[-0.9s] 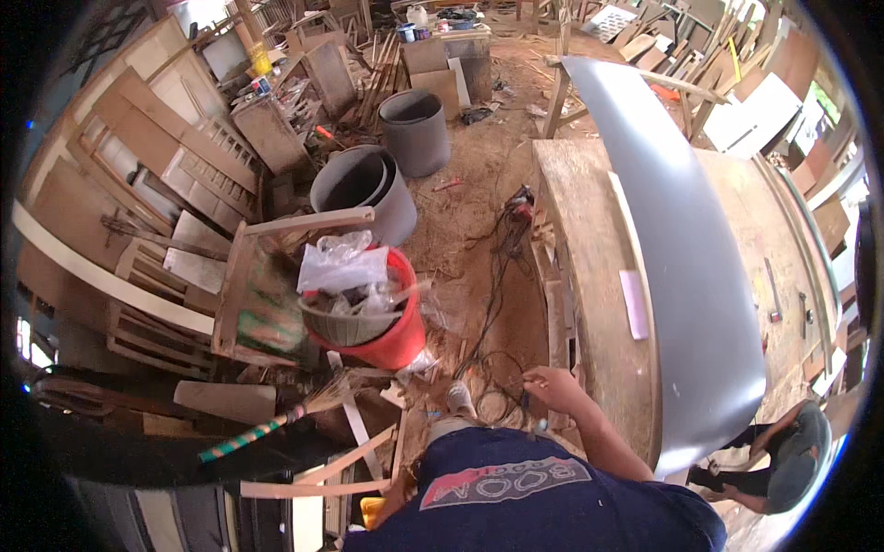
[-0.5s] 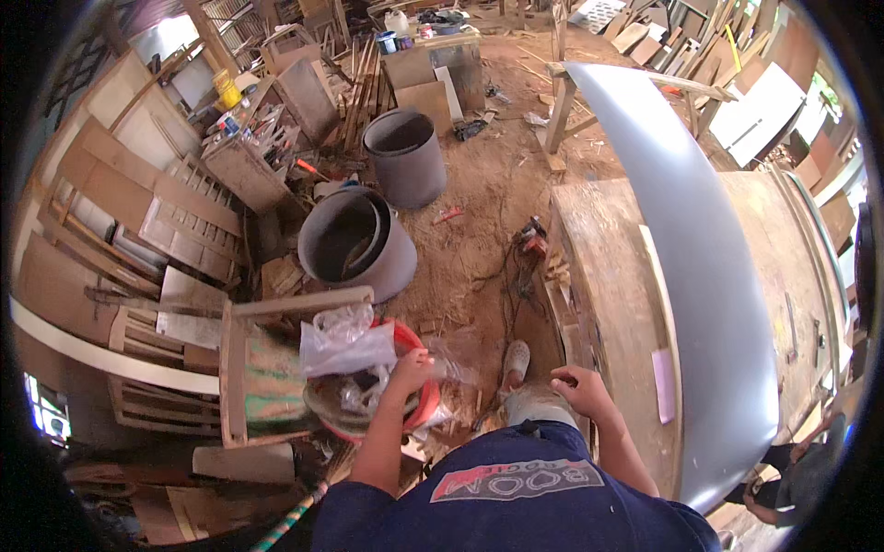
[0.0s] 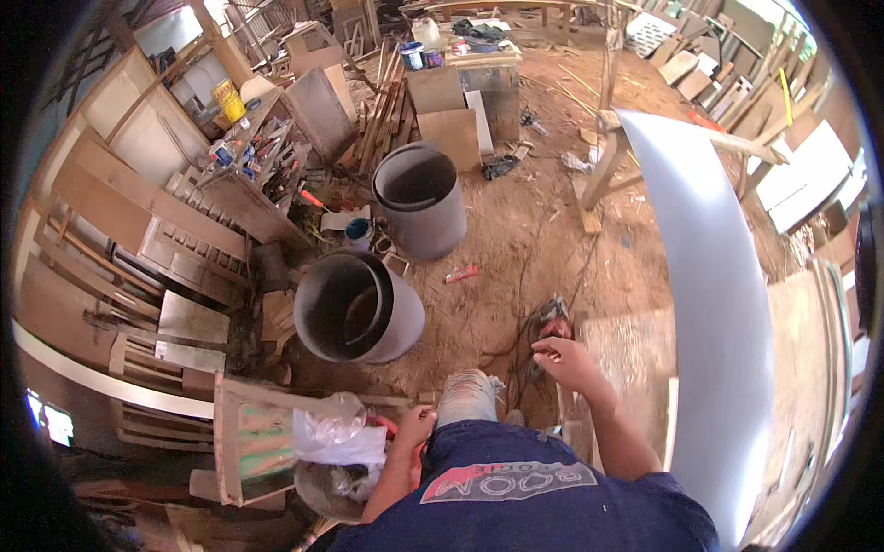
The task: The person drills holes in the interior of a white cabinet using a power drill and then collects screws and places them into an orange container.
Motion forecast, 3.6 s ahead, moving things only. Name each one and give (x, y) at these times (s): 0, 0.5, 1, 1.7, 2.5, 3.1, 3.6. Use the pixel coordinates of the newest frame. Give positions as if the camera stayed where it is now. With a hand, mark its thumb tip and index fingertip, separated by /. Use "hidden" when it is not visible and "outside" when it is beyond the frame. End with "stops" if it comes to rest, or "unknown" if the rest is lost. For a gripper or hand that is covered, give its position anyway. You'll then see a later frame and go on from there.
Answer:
left hand: (437, 415)/(433, 409) (416, 329)/(411, 330) (431, 218)/(426, 223) (459, 166)/(454, 173) (471, 98)/(467, 103) (488, 76)/(484, 83) (490, 50)/(490, 53)
right hand: (537, 359)/(537, 349) (515, 212)/(516, 210) (524, 137)/(526, 139) (520, 71)/(520, 73) (499, 36)/(493, 33) (495, 19)/(493, 18) (489, 8)/(485, 9)

